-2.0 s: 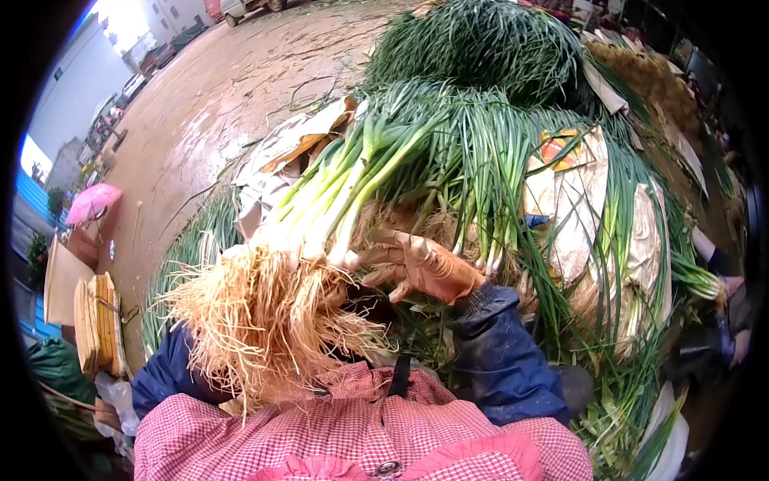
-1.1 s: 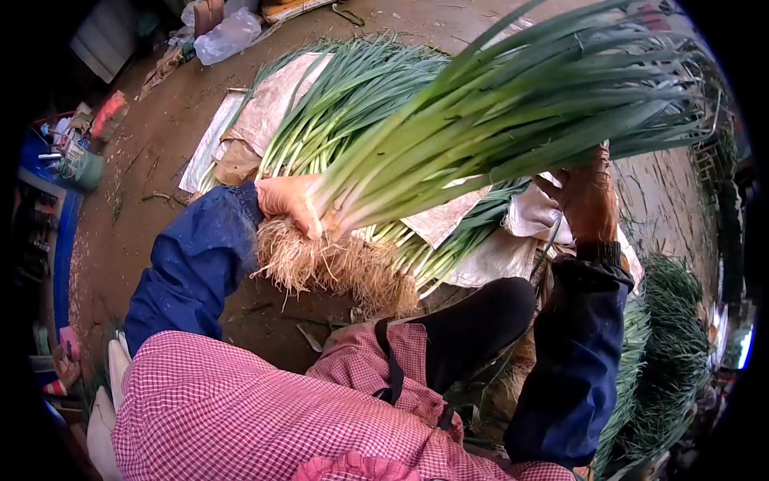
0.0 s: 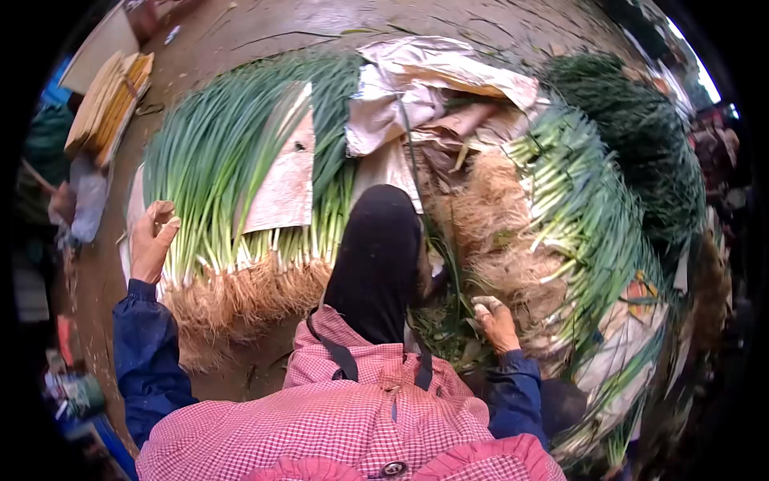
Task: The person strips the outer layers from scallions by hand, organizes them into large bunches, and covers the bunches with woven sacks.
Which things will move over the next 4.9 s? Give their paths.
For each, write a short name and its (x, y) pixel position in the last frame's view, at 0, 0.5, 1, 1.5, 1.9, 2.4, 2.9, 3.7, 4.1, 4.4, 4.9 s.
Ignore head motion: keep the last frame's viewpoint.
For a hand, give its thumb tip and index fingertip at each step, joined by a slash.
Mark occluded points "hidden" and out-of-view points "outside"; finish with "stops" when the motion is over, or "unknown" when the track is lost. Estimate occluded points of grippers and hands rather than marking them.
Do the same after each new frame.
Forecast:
bunch of scallions: hidden (581, 270) (572, 303) (572, 315) (576, 308) (595, 301) (575, 300) (597, 309) (586, 310) (598, 326) (582, 305)
handful of loose scallion leaves: hidden hidden hidden hidden hidden (590, 388) (522, 422) (518, 465) (529, 474) (495, 476) outside
left hand: (174, 224)/(170, 207) (553, 293)/(559, 283) (539, 367)/(533, 368) (519, 359)/(521, 351) (519, 359)/(513, 358) (547, 353)/(548, 347) (521, 351)/(524, 342) (539, 356)/(543, 343) (528, 340)/(540, 329) (560, 340)/(575, 327) (535, 357)/(520, 365)
right hand: (477, 306)/(475, 298) (566, 298)/(564, 299) (547, 316)/(543, 314) (560, 331)/(558, 340) (564, 362)/(555, 361) (559, 436)/(558, 436) (483, 374)/(490, 361) outside (505, 442)/(520, 446) (451, 455)/(452, 450) (578, 437)/(578, 430)

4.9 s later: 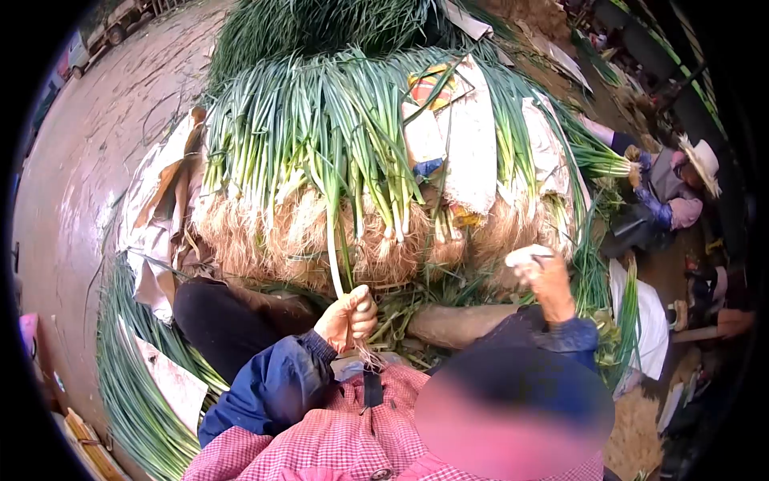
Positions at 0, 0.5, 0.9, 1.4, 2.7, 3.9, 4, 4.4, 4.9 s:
bunch of scallions: (332, 204) (277, 212) (315, 227) (365, 216) (295, 233) (298, 199) (292, 208) (301, 221) (313, 226)
few thin scallions: hidden hidden hidden hidden (382, 182) (393, 167) (385, 192) (368, 225) (372, 191)
left hand: (362, 287)/(357, 310) (314, 292)/(317, 299) (335, 315)/(326, 310) (388, 298)/(391, 290) (343, 312)/(333, 309) (334, 283)/(331, 284) (341, 283)/(340, 274) (347, 297)/(340, 290) (352, 309)/(342, 294)
right hand: (524, 260)/(515, 256) (358, 255)/(359, 260) (353, 240)/(357, 243) (426, 306)/(418, 300) (337, 267)/(332, 271) (396, 223)/(401, 223) (386, 253)/(388, 245) (381, 274)/(376, 274) (361, 223)/(350, 224)

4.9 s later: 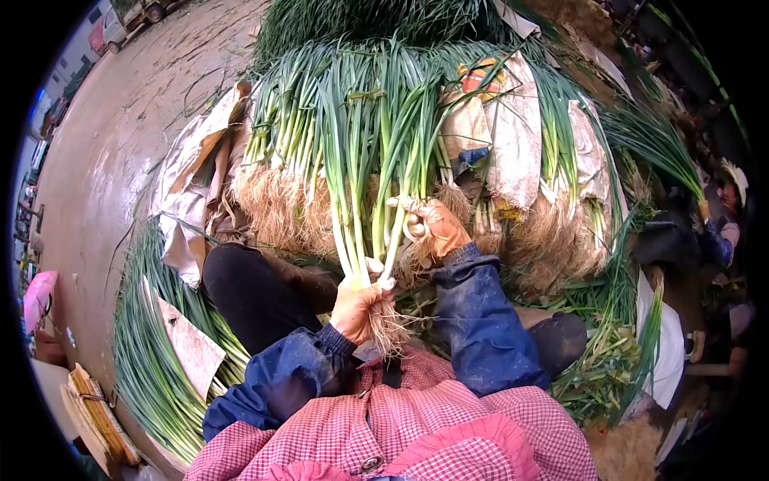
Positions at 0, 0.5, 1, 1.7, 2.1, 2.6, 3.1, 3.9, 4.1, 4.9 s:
bunch of scallions: (358, 198) (356, 207) (372, 211) (362, 206) (367, 210) (353, 182) (368, 170) (362, 195) (364, 204) (348, 183)
few thin scallions: (421, 168) (442, 192) (455, 214) (443, 204) (428, 183) (439, 191) (464, 200) (610, 269) (645, 331) (645, 331)
left hand: (388, 285)/(379, 270) (373, 284)/(387, 282) (399, 296)/(411, 295) (393, 285)/(391, 281) (400, 296)/(394, 287) (368, 289)/(371, 278) (379, 284)/(386, 275) (390, 283)/(399, 270) (386, 293)/(396, 280) (363, 272)/(372, 259)
right hand: (405, 200)/(394, 201) (429, 228)/(410, 227) (432, 259)/(415, 259) (408, 244)/(406, 244) (402, 237)/(405, 235) (398, 238)/(392, 238) (435, 275)/(423, 267) (622, 310)/(631, 303) (440, 272)/(435, 235) (402, 233)/(414, 226)

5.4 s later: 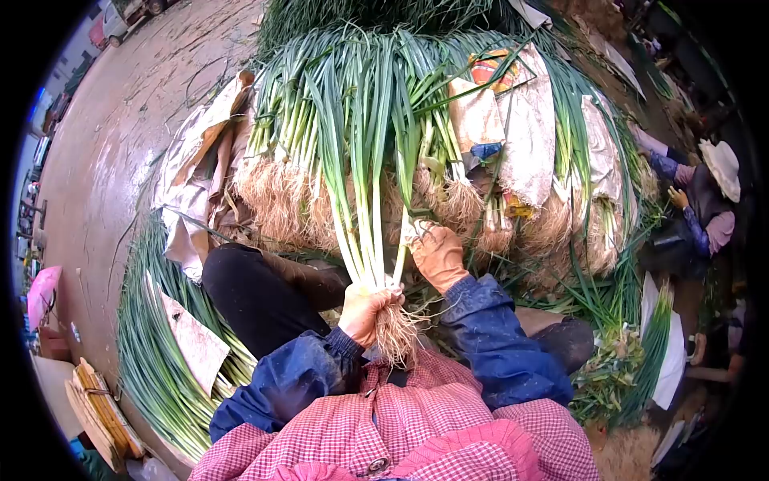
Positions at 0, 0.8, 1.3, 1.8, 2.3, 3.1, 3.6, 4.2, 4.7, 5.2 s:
bunch of scallions: (363, 198) (267, 102) (280, 137) (291, 150) (321, 179) (342, 181) (336, 180) (337, 193) (331, 194) (330, 187)
left hand: (394, 288)/(393, 280) (259, 202)/(289, 164) (302, 215)/(307, 211) (322, 221)/(328, 210) (366, 256)/(362, 241) (393, 254)/(387, 240) (386, 257)/(378, 241) (380, 283)/(384, 264) (371, 272)/(375, 257) (370, 271)/(367, 258)
right hand: (404, 236)/(410, 241) (378, 202)/(386, 183) (369, 152)/(373, 137) (377, 173)/(394, 170) (364, 195)/(362, 199) (410, 223)/(431, 216) (416, 259)/(415, 248) (378, 199)/(371, 201) (414, 255)/(426, 236) (390, 231)/(394, 206)

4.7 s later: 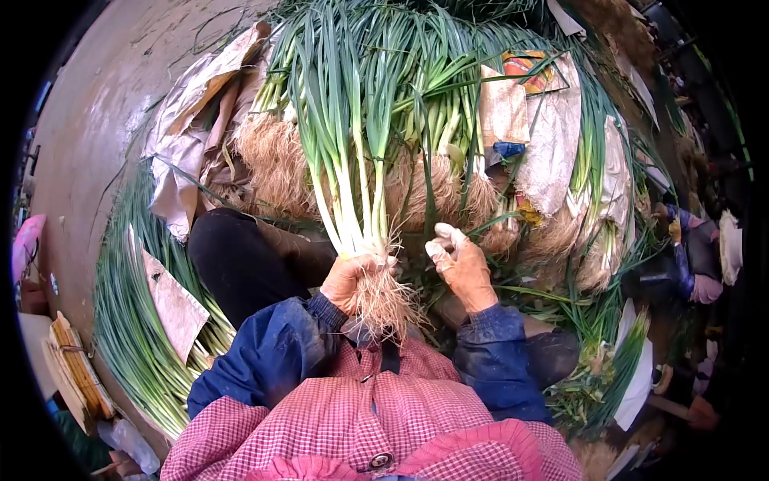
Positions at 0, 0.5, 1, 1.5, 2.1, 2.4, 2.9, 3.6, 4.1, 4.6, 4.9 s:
bunch of scallions: (348, 168) (350, 161) (339, 146) (310, 119) (356, 159) (363, 162) (378, 199) (338, 199) (344, 201) (342, 164) (363, 154)
left hand: (382, 261)/(387, 244) (382, 260)/(379, 245) (360, 269)/(378, 235) (339, 212)/(348, 193) (400, 246)/(400, 227) (394, 264)/(404, 244) (406, 316)/(416, 290) (361, 317)/(368, 290) (355, 318)/(381, 271) (359, 289)/(382, 253) (397, 271)/(412, 250)
right hand: (427, 248)/(439, 228) (416, 223)/(423, 196) (379, 148)/(375, 139) (387, 115)/(382, 111) (438, 260)/(437, 255) (462, 278)/(457, 247) (448, 308)/(439, 305) (508, 279)/(510, 260) (536, 302)/(530, 290) (510, 291)/(508, 282) (510, 205)/(512, 197)

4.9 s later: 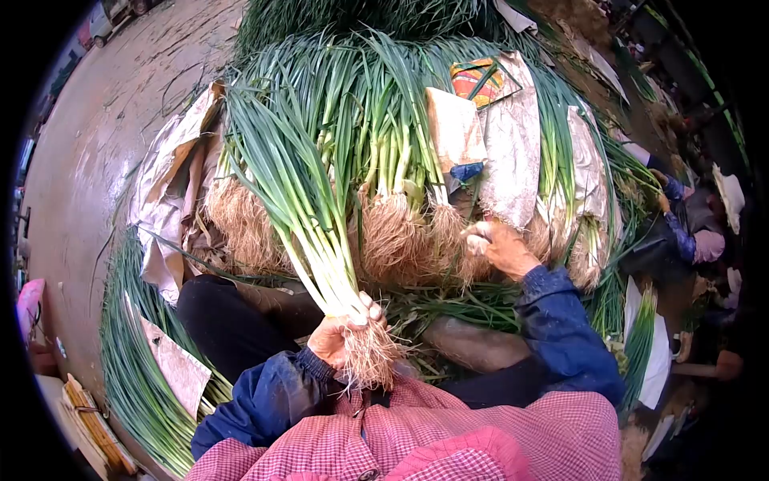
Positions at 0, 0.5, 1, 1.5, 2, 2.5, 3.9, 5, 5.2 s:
bunch of scallions: (306, 216) (333, 231) (317, 244) (331, 256) (320, 251) (329, 251) (330, 251) (300, 251) (317, 259)
left hand: (356, 322)/(370, 299) (371, 325)/(375, 312) (371, 343)/(374, 321) (358, 341)/(367, 316) (342, 337)/(357, 312) (356, 335)/(364, 317) (378, 325)/(374, 307) (341, 358)/(353, 315) (344, 351)/(367, 314)
right hand: (473, 230)/(475, 221) (370, 268)/(368, 269) (360, 265)/(359, 266) (407, 282)/(392, 277) (371, 288)/(363, 282) (413, 238)/(396, 232) (389, 295)/(394, 304) (473, 157)/(466, 151) (372, 289)/(365, 289)

